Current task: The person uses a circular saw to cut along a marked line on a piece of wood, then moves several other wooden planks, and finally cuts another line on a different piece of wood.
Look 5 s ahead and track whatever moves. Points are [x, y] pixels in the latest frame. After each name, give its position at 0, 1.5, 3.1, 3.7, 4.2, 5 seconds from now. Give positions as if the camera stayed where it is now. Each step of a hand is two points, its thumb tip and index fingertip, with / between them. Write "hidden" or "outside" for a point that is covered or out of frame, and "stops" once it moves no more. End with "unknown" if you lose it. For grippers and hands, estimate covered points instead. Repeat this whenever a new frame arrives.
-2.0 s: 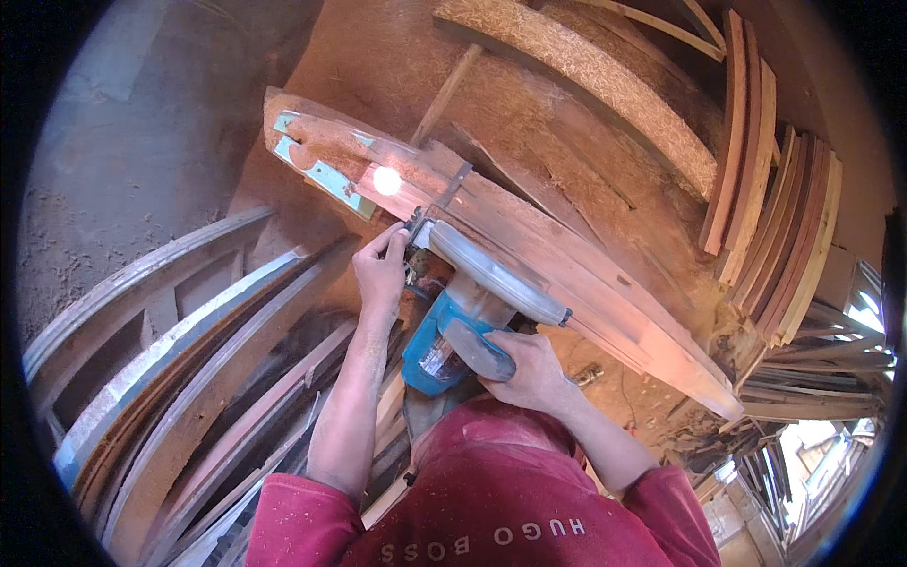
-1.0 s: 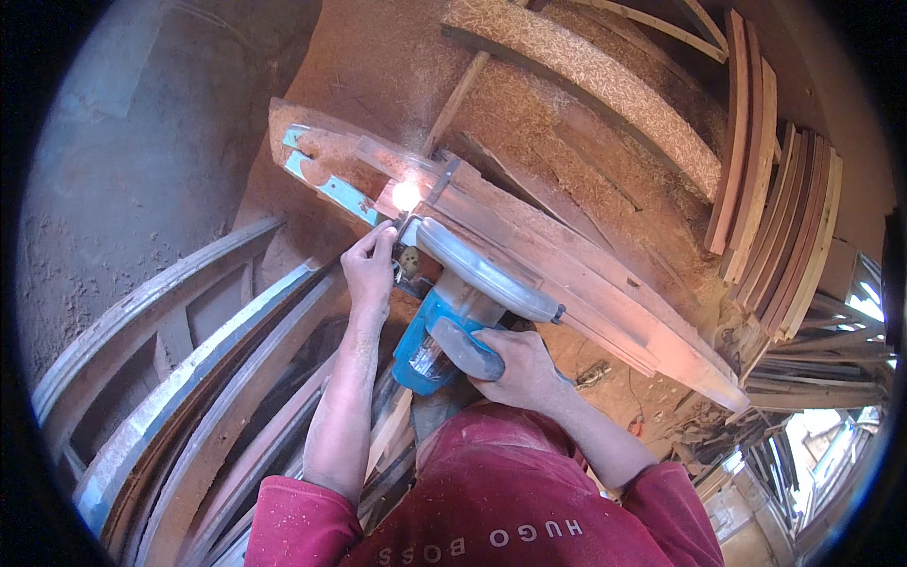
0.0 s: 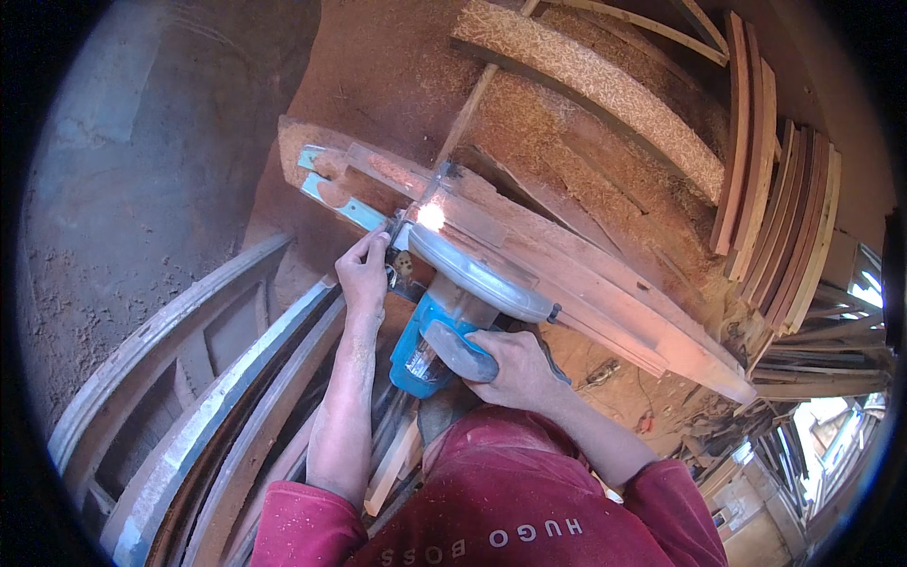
blue circular saw: [453, 302] [377, 271] [631, 438] [615, 406] [615, 412] [622, 417]
reddish wooden plank: [522, 262] [522, 262] [615, 346] [778, 420] [692, 344] [629, 306]
right hand: [466, 373]/[467, 348] [380, 343]/[387, 312] [629, 447]/[639, 441] [614, 412]/[613, 413] stops

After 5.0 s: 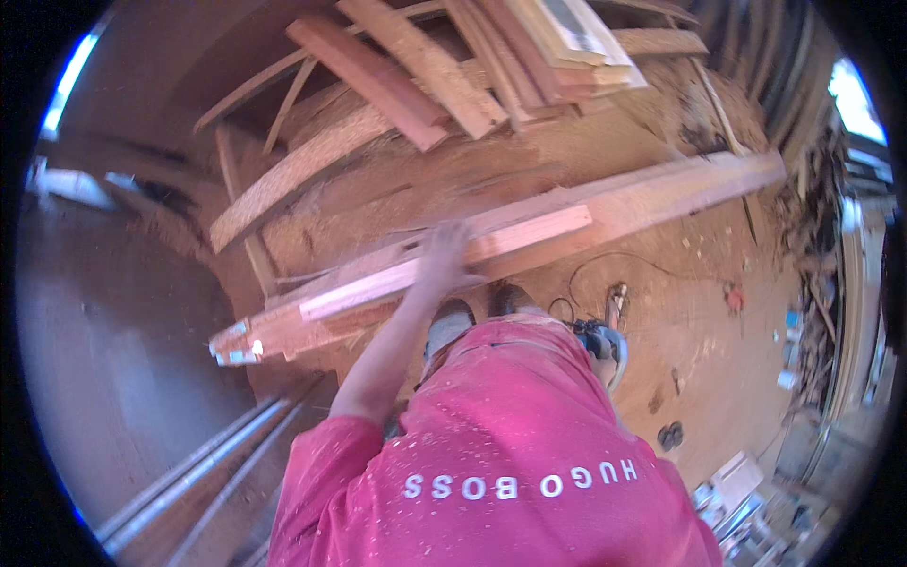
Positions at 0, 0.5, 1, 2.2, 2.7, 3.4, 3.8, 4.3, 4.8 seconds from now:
blue circular saw: [601, 344] [634, 339] [653, 295] [523, 294] [516, 296] [515, 295] [511, 298] [503, 300] [493, 303]
reddish wooden plank: [446, 261] [401, 283] [364, 300] [400, 304] stops
left hand: [477, 275]/[468, 228] [425, 285]/[429, 261] [372, 312]/[369, 286] [451, 295]/[460, 296] [448, 296]/[444, 297] [450, 298]/[446, 297] [445, 300]/[443, 299] [439, 302]/[437, 301] [431, 305]/[430, 304]
right hand: [589, 353]/[600, 351] [637, 344]/[647, 327] [665, 322]/[666, 306] [556, 317]/[537, 297] [553, 318]/[532, 300] [553, 316]/[538, 303] [551, 320]/[535, 306] [542, 322]/[527, 308] [529, 326]/[514, 312]

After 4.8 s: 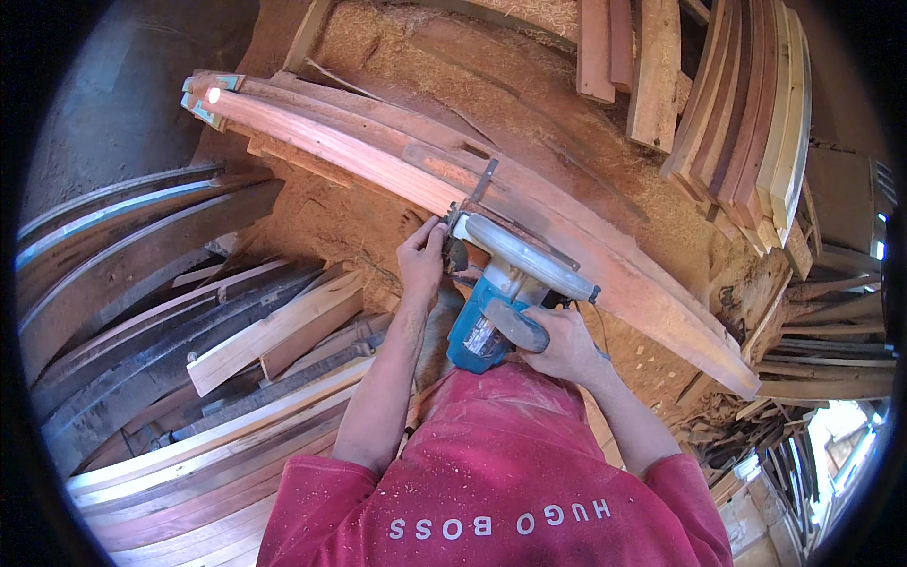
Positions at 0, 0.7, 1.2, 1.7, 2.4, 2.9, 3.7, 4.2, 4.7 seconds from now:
blue circular saw: [506, 288] [487, 281] [468, 273] [450, 267] [426, 256] [410, 248] [384, 236] [366, 227] [352, 220]
left hand: [440, 226]/[438, 221] [422, 219]/[421, 214] [406, 213]/[406, 208] [390, 206]/[391, 201] [369, 197]/[371, 193] [355, 190]/[356, 186] [335, 181]/[338, 178] [321, 174]/[326, 170] [309, 168]/[314, 165]
right hand: [523, 348]/[523, 323] [502, 342]/[502, 315] [479, 335]/[481, 311] [458, 326]/[462, 303] [428, 319]/[432, 289] [407, 309]/[414, 285] [382, 297]/[383, 268] [356, 285]/[363, 260] [340, 276]/[346, 251]

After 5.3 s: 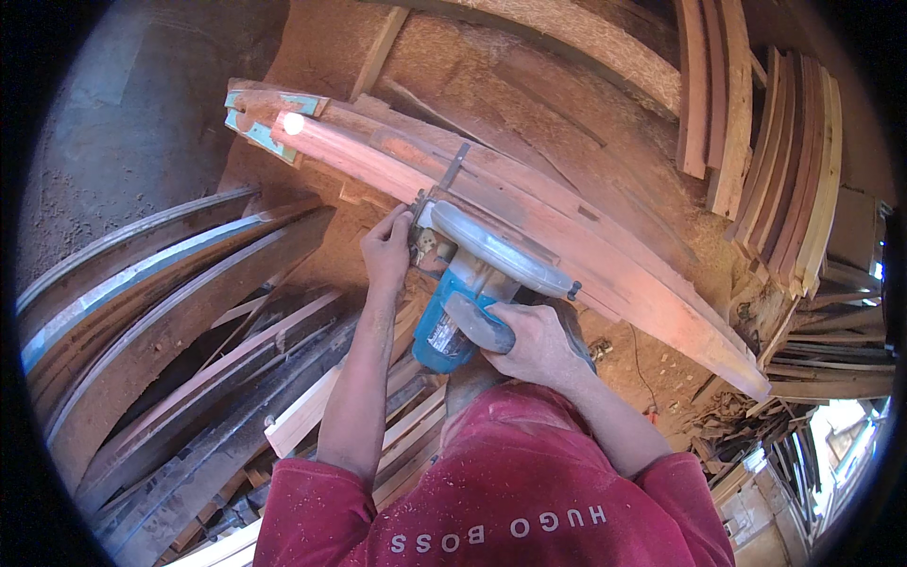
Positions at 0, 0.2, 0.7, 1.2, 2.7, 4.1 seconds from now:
blue circular saw: [476, 282] [470, 279] [449, 269] [431, 259] [356, 224] [294, 197]
left hand: [405, 214]/[404, 207] [400, 211]/[400, 205] [381, 202]/[382, 195] [363, 196]/[364, 190] [307, 167]/[311, 163] [261, 149]/[269, 146]
right hand: [484, 347]/[485, 317] [478, 343]/[479, 314] [456, 332]/[459, 307] [430, 327]/[429, 295] [346, 283]/[352, 260] [279, 258]/[282, 217]

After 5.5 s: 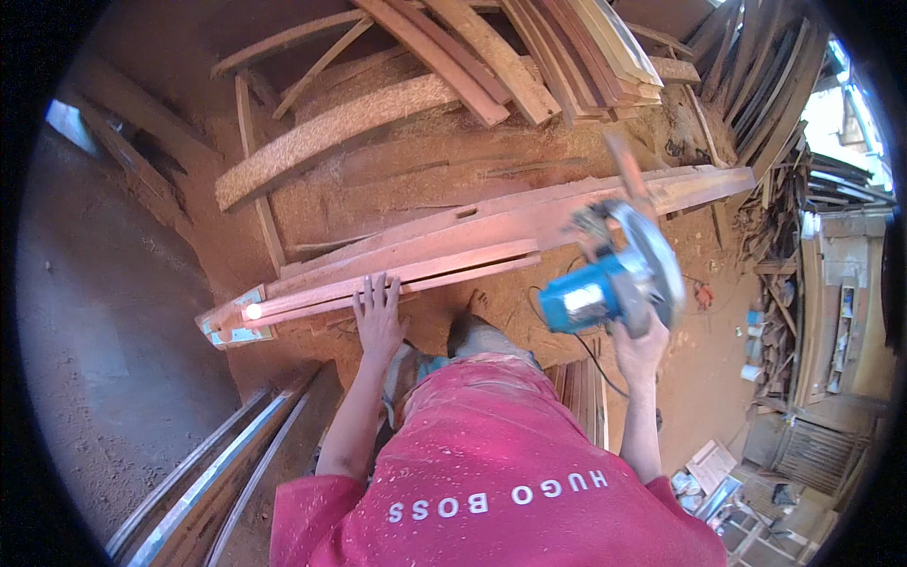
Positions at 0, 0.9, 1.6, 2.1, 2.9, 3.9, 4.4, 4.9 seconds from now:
blue circular saw: [618, 281] [612, 357] [617, 347] [618, 342] [614, 353] [622, 372] [634, 358] [636, 364]
reddish wooden plank: [390, 278] [466, 230] [481, 223] [470, 223] [405, 45] stops
thin gray-faced wood strip: [397, 291] [470, 249] [486, 238] [475, 242] [396, 42] [664, 188] stops
left hand: [398, 318]/[388, 281] [482, 254]/[483, 219] [490, 254]/[490, 212] [470, 258]/[489, 216] [394, 47]/[419, 38] [676, 156]/[659, 140] [773, 191]/[762, 155] [787, 202]/[773, 162]
right hand: [615, 322]/[627, 298] [611, 369]/[617, 351] [618, 353]/[628, 334] [620, 346]/[629, 330] [609, 335]/[616, 322] [626, 371]/[627, 375] [634, 358]/[635, 359] [636, 355]/[637, 355]

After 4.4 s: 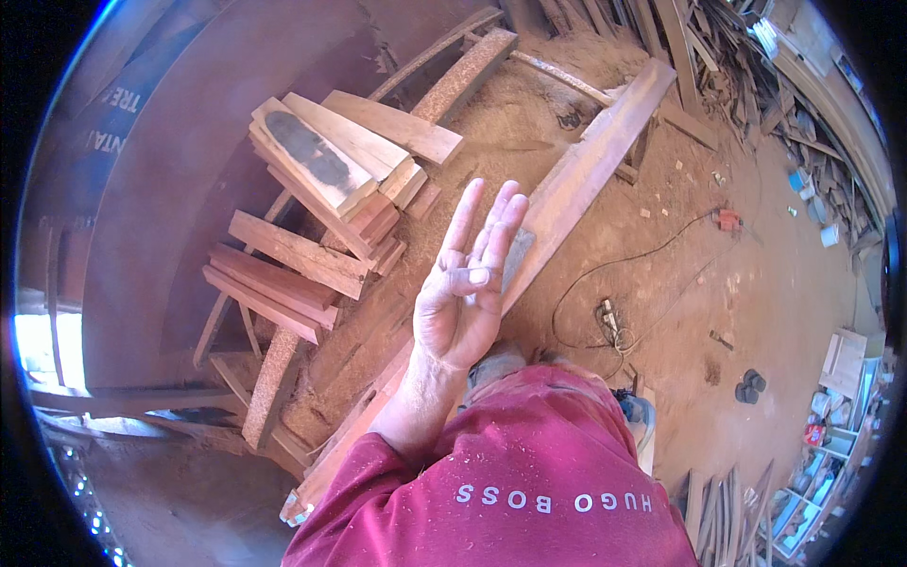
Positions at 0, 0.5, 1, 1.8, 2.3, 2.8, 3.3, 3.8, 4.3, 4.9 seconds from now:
blue circular saw: [633, 412] [639, 416] [640, 418] [655, 313] [566, 187] [567, 185] [563, 175] [533, 178] stops
left hand: [477, 288]/[477, 186] [480, 318]/[474, 198] [499, 304]/[485, 186] [419, 241]/[414, 174] [353, 248]/[362, 217] [340, 240]/[347, 182] [293, 257]/[305, 182] [262, 368]/[246, 287] [270, 454]/[231, 370] [304, 498]/[225, 412]
right hand: [622, 422]/[631, 416] [624, 416]/[632, 410] [627, 415]/[635, 408] [654, 337]/[662, 318] [590, 200]/[577, 187] [598, 177]/[581, 165] [580, 157]/[563, 145] [319, 284]/[306, 265] [296, 348]/[282, 337] [304, 351]/[300, 339]

